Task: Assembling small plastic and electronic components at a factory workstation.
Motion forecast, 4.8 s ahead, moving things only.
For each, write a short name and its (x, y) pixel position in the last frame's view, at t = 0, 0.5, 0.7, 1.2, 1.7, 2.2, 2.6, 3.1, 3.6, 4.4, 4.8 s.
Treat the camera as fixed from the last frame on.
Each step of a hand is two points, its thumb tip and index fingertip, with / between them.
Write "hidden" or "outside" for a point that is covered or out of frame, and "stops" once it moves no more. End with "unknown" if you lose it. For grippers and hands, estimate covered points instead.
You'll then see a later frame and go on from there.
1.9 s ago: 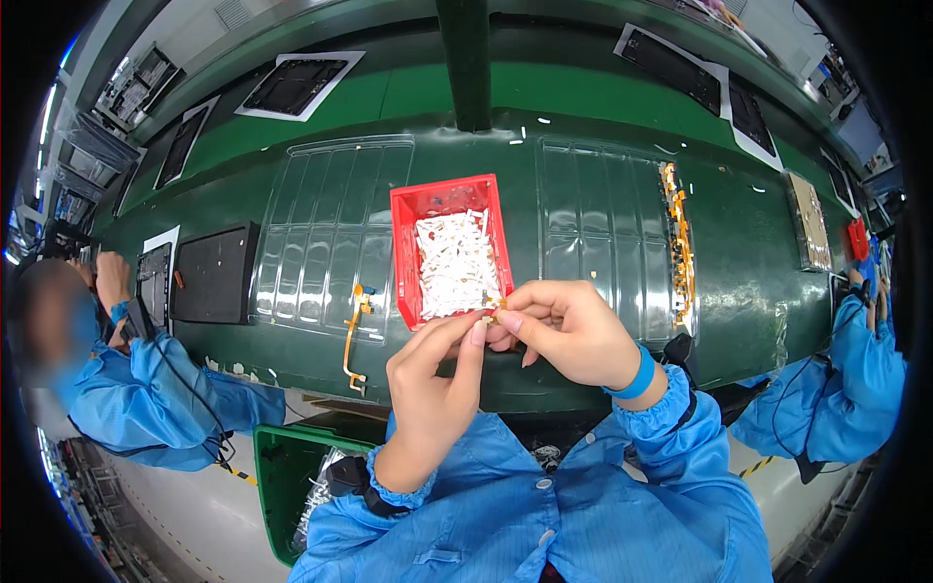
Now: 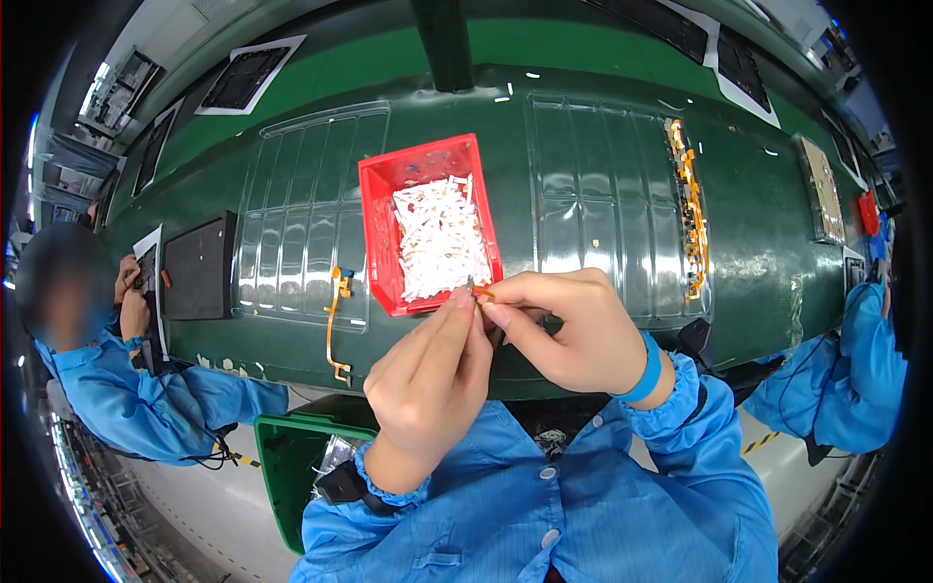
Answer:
orange flex cable: (485, 297) (485, 298) (506, 264) (506, 302) (507, 348) (356, 380) (236, 361) (300, 321) (284, 319) stops
left hand: (464, 316)/(463, 296) (460, 312)/(452, 297) (406, 276)/(409, 260) (414, 343)/(432, 321) (450, 363)/(491, 337) (318, 369)/(338, 373) (233, 352)/(241, 365) (295, 298)/(303, 297) (261, 285)/(265, 289) (440, 219)/(446, 200) (682, 307)/(684, 289)
right hand: (498, 314)/(487, 304) (500, 309)/(489, 300) (513, 273)/(498, 277) (529, 288)/(523, 276) (529, 345)/(525, 332) (498, 410)/(476, 380) (499, 388)/(493, 373) (495, 374)/(492, 365) (491, 376)/(491, 367) (734, 290)/(728, 267) (713, 291)/(705, 261)

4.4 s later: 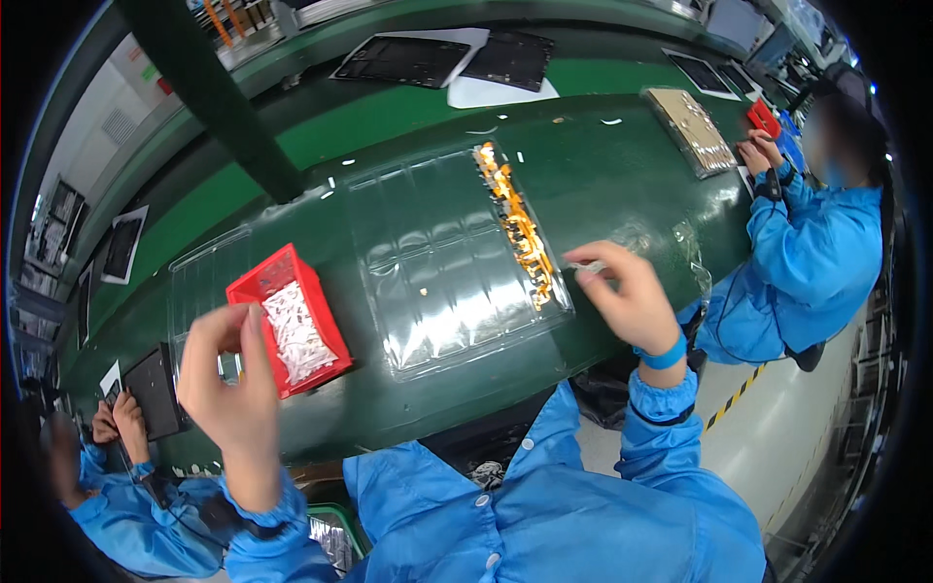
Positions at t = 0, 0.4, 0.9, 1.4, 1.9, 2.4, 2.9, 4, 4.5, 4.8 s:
orange flex cable: hidden hidden (539, 277) (479, 199) (346, 402) (323, 446) (363, 419) (322, 353) (326, 343) (326, 344)
left hand: (268, 322)/(266, 308) (542, 314)/(536, 297) (530, 296)/(523, 300) (426, 220)/(457, 224) (288, 434)/(313, 438) (263, 478)/(286, 480) (310, 439)/(293, 428) (290, 366)/(283, 365) (330, 363)/(315, 356) (328, 361)/(315, 357)
right hand: (590, 275)/(574, 258) (576, 284)/(552, 262) (571, 291)/(548, 267) (569, 293)/(545, 270) (409, 389)/(369, 384) (381, 424)/(356, 432) (370, 410)/(354, 393) (327, 338)/(308, 327) (334, 328)/(320, 317) (334, 331)/(317, 321)

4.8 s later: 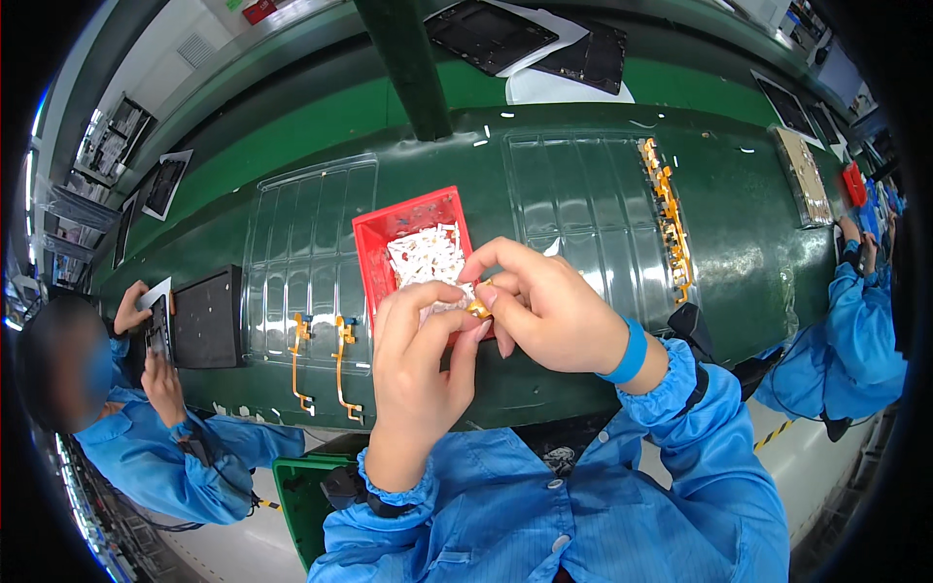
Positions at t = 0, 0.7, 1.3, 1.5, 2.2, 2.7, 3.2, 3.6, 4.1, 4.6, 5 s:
orange flex cable: (478, 308) (482, 296) (484, 335) (492, 328) (480, 306) (499, 284) (504, 281) (506, 272) (500, 277) (503, 284) (504, 288)
left hand: (471, 327)/(465, 321) (418, 309)/(428, 269) (469, 333)/(470, 340) (469, 323)/(465, 322) (415, 307)/(421, 292) (427, 291)/(412, 266) (390, 285)/(386, 277) (413, 294)/(406, 278) (445, 290)/(435, 285) (457, 283)/(454, 278) (457, 284)/(446, 284)
right hand: (493, 295)/(473, 279) (496, 274)/(467, 279) (496, 335)/(494, 342) (504, 334)/(496, 340) (505, 316)/(497, 315) (521, 290)/(511, 296) (532, 287)/(521, 292) (538, 277)/(529, 282) (533, 281)/(526, 286) (537, 289)/(529, 296) (537, 291)/(530, 300)

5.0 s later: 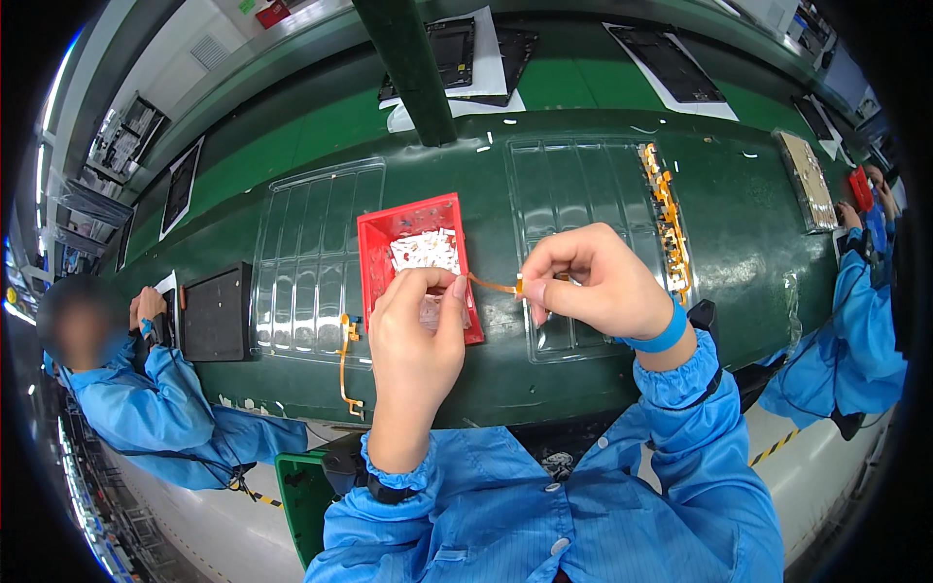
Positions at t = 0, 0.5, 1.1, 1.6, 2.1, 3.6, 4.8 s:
orange flex cable: (500, 287) (501, 292) (509, 288) (509, 297) (512, 285) (338, 398) (306, 362)
left hand: (455, 283)/(446, 283) (453, 283)/(446, 286) (459, 287)/(451, 291) (460, 285)/(453, 291) (417, 274)/(414, 277) (322, 403)/(314, 397) (518, 414)/(516, 402)
right hand: (530, 290)/(524, 299) (530, 291)/(526, 302) (543, 290)/(536, 299) (547, 300)/(540, 311) (561, 285)/(555, 295) (468, 436)/(464, 413) (702, 298)/(698, 270)

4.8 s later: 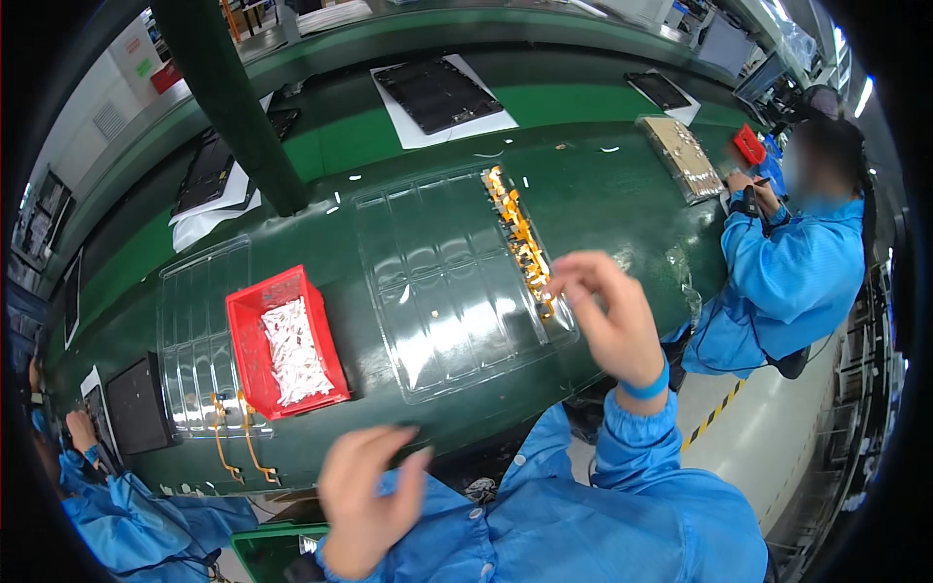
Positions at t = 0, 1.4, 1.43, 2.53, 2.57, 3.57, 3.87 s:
orange flex cable: hidden (465, 340) (453, 358) (337, 460) (338, 462) (335, 405) (344, 411)
left hand: (405, 454)/(398, 443) (434, 327)/(458, 332) (417, 345)/(443, 352) (270, 477)/(293, 481) (281, 475)/(297, 473) (328, 404)/(319, 402) (335, 409)/(326, 404)
right hand: (566, 305)/(556, 279) (565, 309)/(557, 293) (565, 316)/(558, 298) (377, 415)/(361, 396) (372, 413)/(359, 396) (337, 383)/(320, 383) (339, 385)/(322, 387)

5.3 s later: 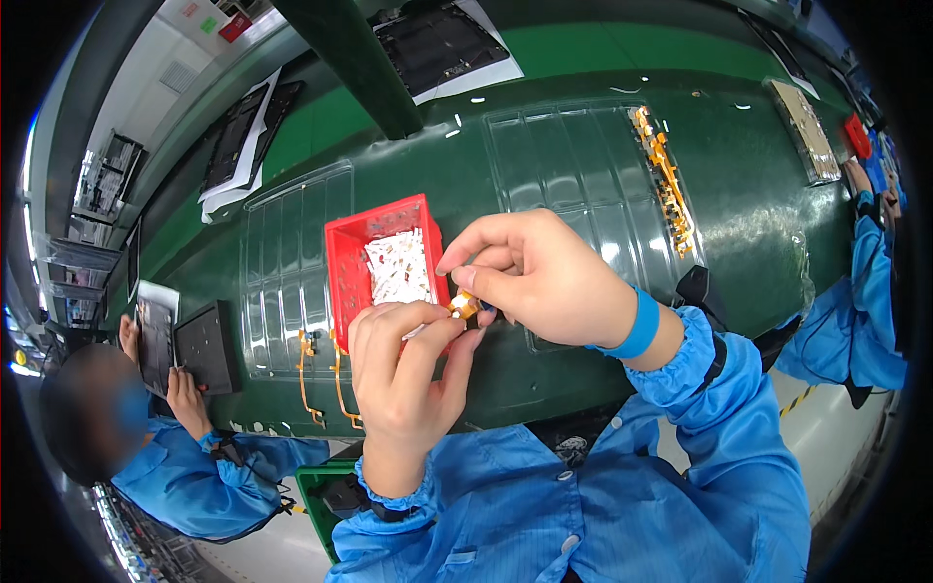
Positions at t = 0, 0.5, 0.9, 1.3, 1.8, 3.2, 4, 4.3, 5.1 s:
orange flex cable: (464, 305) (461, 316) (463, 280) (464, 287) (464, 311) (468, 234) (459, 268) (470, 337) (462, 298)
left hand: (466, 331)/(455, 327) (451, 329)/(435, 328) (364, 302)/(360, 266) (432, 316)/(425, 304) (432, 316)/(425, 309) (376, 293)/(364, 285) (409, 304)/(410, 278) (437, 329)/(439, 298) (438, 309)/(441, 292)
right hand: (468, 278)/(451, 278) (464, 298)/(447, 291) (478, 252)/(458, 250) (477, 250)/(456, 252) (480, 320)/(473, 325) (495, 241)/(483, 242) (506, 234)/(476, 269) (519, 260)/(489, 284) (488, 308)/(466, 304)

